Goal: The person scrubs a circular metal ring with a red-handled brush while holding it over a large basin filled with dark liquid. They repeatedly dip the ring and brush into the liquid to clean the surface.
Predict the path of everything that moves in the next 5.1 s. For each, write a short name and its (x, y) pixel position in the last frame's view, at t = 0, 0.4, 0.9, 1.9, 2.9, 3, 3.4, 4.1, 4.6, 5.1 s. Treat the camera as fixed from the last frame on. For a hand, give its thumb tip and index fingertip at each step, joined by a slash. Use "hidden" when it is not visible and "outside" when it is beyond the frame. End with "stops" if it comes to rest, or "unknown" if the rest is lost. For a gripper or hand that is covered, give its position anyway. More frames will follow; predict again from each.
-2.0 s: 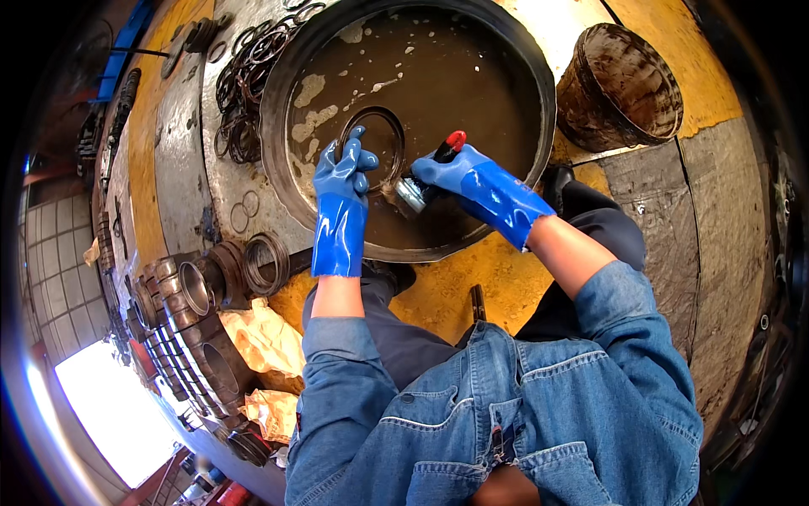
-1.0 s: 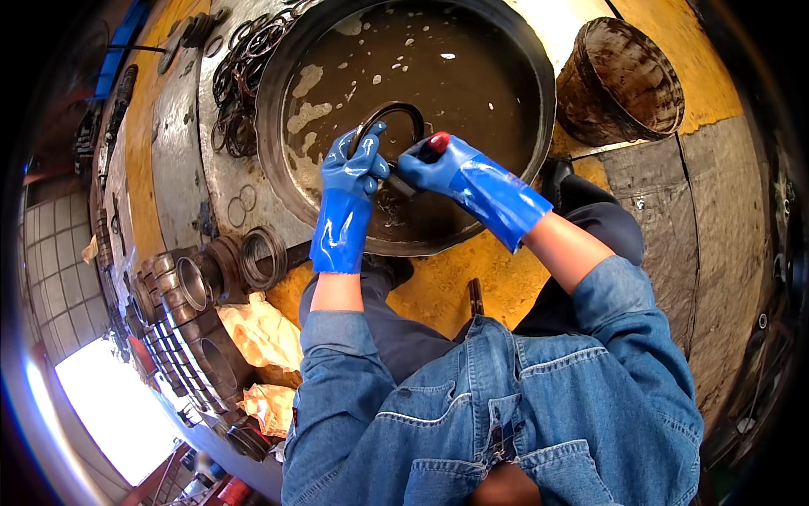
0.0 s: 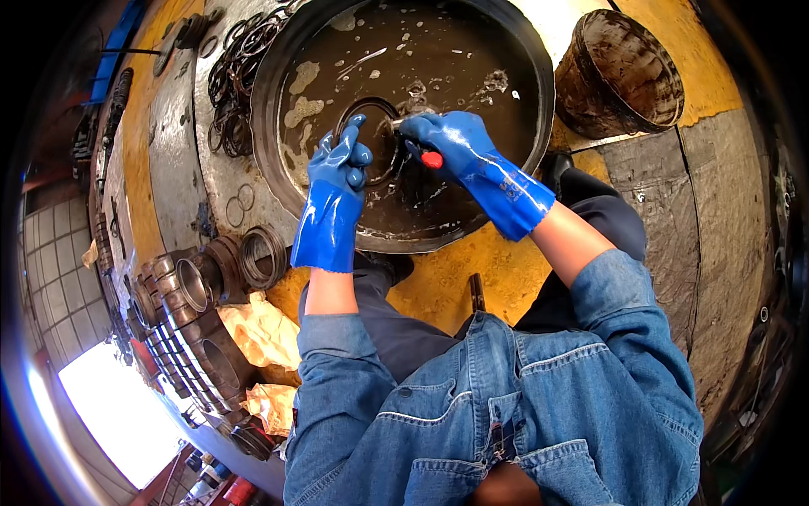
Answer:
red-tipped black brush: (417, 137) (438, 116) (431, 144) (443, 116) (398, 147) (401, 126) (474, 78) (513, 47) (560, 38) (564, 38)
dark metal ring: (369, 140) (368, 150) (362, 134) (369, 127) (400, 140) (403, 144) (396, 136) (177, 58) (275, 10) (275, 10)
left hand: (351, 133)/(358, 122) (346, 140)/(353, 128) (339, 133)/(350, 121) (368, 130)/(383, 126) (426, 159)/(438, 147) (432, 159)/(444, 153) (421, 170)/(423, 160) (246, 60)/(225, 53) (456, 108)/(430, 74) (477, 106)/(472, 77)
right hand: (415, 139)/(404, 125) (424, 119)/(426, 118) (420, 143)/(426, 156) (443, 122)/(446, 120) (386, 149)/(380, 137) (394, 129)/(391, 118) (459, 75)/(469, 81) (505, 40)/(503, 53) (544, 25)/(533, 35) (562, 40)/(549, 46)

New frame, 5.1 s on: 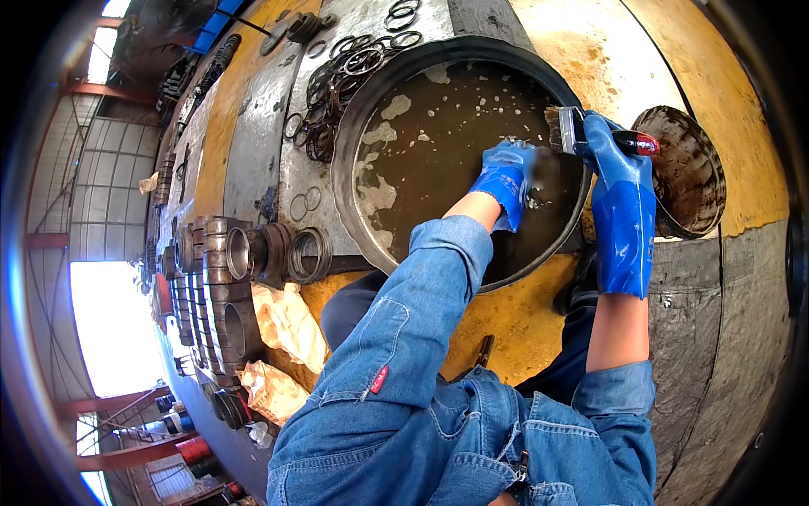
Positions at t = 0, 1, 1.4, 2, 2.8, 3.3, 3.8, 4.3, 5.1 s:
red-tipped black brush: (599, 135) (546, 132) (523, 143) (409, 224) (494, 163) (518, 176) (498, 182) (419, 221) (483, 246)
brownish metal ring: hidden hidden (434, 228) (432, 205) (429, 188) (436, 194) (435, 201) (426, 190) (440, 205)
left hand: (527, 182)/(529, 154) (463, 212)/(472, 196) (426, 221)/(421, 209) (403, 209)/(407, 203) (424, 201)/(416, 193) (417, 203)/(422, 192) (408, 186)/(420, 182) (405, 170)/(431, 171) (414, 183)/(423, 181)
right hand: (594, 137)/(586, 141) (534, 125)/(537, 133) (514, 140)/(518, 158) (406, 225)/(400, 212) (479, 157)/(479, 176) (511, 164)/(507, 175) (483, 174)/(487, 183) (428, 216)/(415, 194) (486, 259)/(476, 249)

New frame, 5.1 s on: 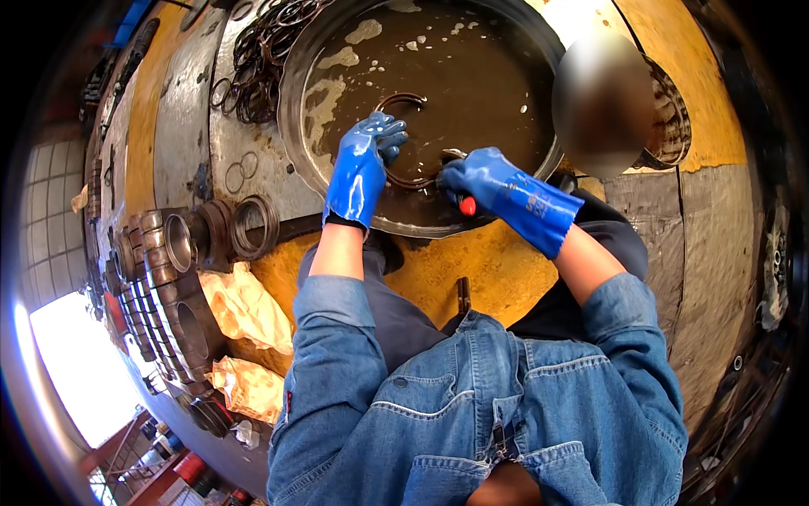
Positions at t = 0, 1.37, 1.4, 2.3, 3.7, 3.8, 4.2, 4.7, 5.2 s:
red-tipped black brush: (460, 181) (459, 131) (462, 125) (463, 137) (449, 127) (447, 121) (450, 143) (447, 126) (450, 148)
brownish metal ring: (410, 140) (387, 136) (394, 137) (397, 128) (406, 129) (410, 132) (418, 130) stops
left hand: (380, 119)/(388, 117) (352, 114)/(363, 115) (357, 114)/(369, 115) (347, 109)/(374, 107) (370, 109)/(388, 111) (379, 111)/(396, 114) (386, 113)/(399, 118) (382, 109)/(394, 114) (386, 110)/(395, 111)
right hand: (465, 195)/(452, 185) (456, 130)/(458, 138) (462, 124)/(465, 130) (455, 131)/(457, 148) (433, 126)/(433, 129) (437, 114)/(434, 99) (443, 144)/(449, 153) (444, 123)/(443, 112) (448, 152)/(438, 153)

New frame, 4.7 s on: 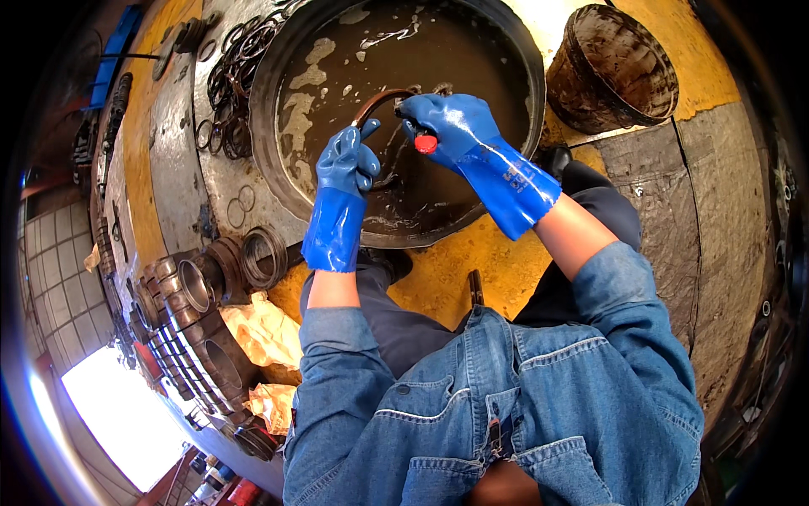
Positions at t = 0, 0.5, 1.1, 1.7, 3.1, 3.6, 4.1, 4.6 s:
red-tipped black brush: (417, 128) (422, 151) (439, 125) (438, 128) (425, 129) (427, 120) (413, 126) (419, 155)
brownish metal ring: (389, 137) (389, 133) (368, 116) (393, 151) (353, 148) (363, 137) (377, 140) (381, 136)
left hand: (349, 126)/(364, 126) (352, 126)/(363, 124) (317, 133)/(327, 121) (391, 146)/(387, 134) (319, 141)/(322, 132) (335, 135)/(339, 122) (358, 133)/(358, 124) (363, 134)/(363, 124)
right hand: (412, 126)/(410, 114) (420, 157)/(412, 158) (411, 128)/(424, 139) (430, 128)/(436, 119) (418, 120)/(425, 127) (421, 116)/(427, 130) (401, 127)/(398, 116) (412, 149)/(416, 161)

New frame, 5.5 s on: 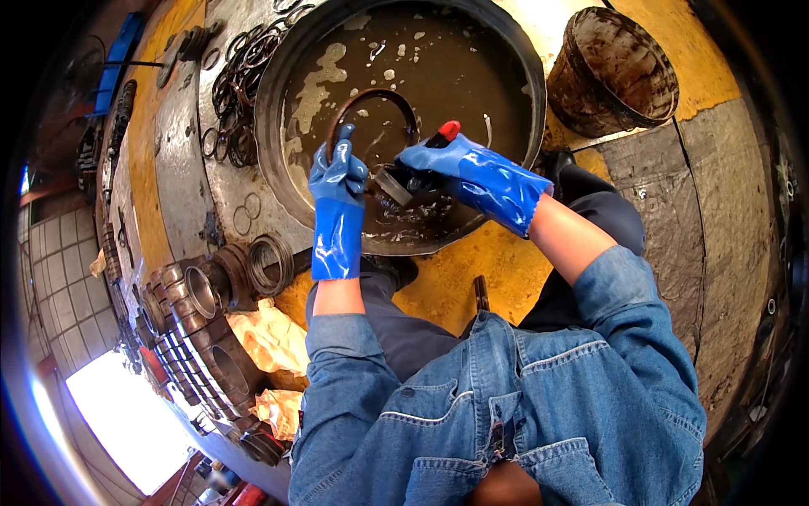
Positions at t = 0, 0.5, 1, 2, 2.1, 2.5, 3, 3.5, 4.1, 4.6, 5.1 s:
red-tipped black brush: (415, 164) (445, 130) (444, 133) (434, 130) (434, 142) (434, 132) (430, 139) (410, 178) (407, 132) (422, 158) (407, 173)
brownish metal ring: (373, 140) (373, 123) (393, 159) (370, 151) (368, 148) (363, 152) (363, 141) (369, 140) (377, 154) (366, 147) (369, 141)
left hand: (345, 142)/(345, 130) (341, 131)/(341, 121) (380, 156)/(380, 146) (341, 148)/(343, 135) (337, 148)/(339, 135) (330, 149)/(334, 138) (333, 145)/(336, 129) (340, 141)/(341, 127) (346, 150)/(355, 136) (333, 147)/(340, 133) (336, 142)/(340, 130)
right hand: (410, 153)/(409, 165) (422, 135)/(436, 143) (429, 135)/(435, 127) (430, 122)/(441, 134) (426, 138)/(438, 147) (428, 131)/(433, 139) (424, 139)/(432, 152) (399, 181)/(397, 182) (407, 136)/(388, 121) (416, 170)/(413, 168) (398, 176)/(404, 181)

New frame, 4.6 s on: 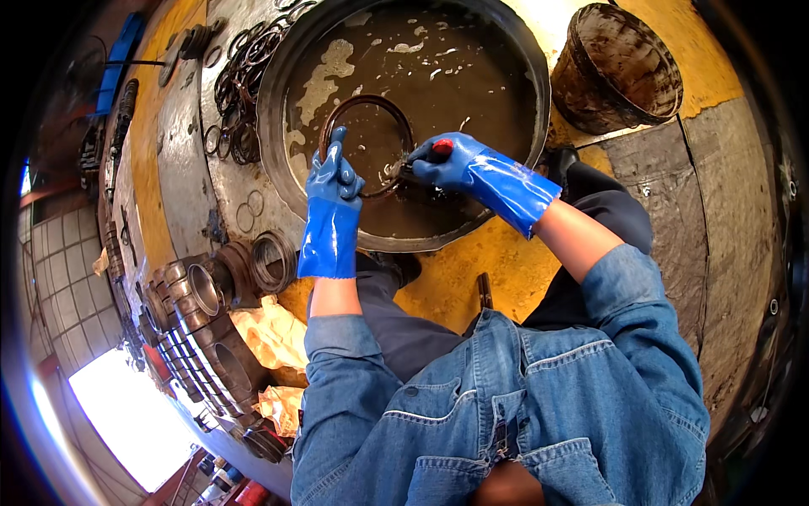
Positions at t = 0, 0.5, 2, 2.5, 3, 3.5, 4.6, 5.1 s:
red-tipped black brush: (423, 156) (408, 171) (427, 98) (427, 160) (449, 114) (439, 96) (425, 152) (418, 124)
brownish metal ring: (367, 145) (370, 140) (371, 154) (358, 142) (362, 146) (377, 143) (398, 162) (387, 184)
left hand: (333, 146)/(340, 132) (337, 141)/(340, 128) (329, 152)/(339, 140) (321, 147)/(331, 130) (349, 143)/(346, 129) (384, 154)/(380, 139) (367, 157)/(362, 144) (374, 172)/(380, 160)
right hand: (417, 167)/(415, 165) (400, 175)/(406, 179) (413, 103)/(413, 98) (422, 160)/(428, 169) (440, 108)/(446, 122) (419, 94)/(426, 107) (413, 159)/(422, 169) (399, 130)/(394, 134)

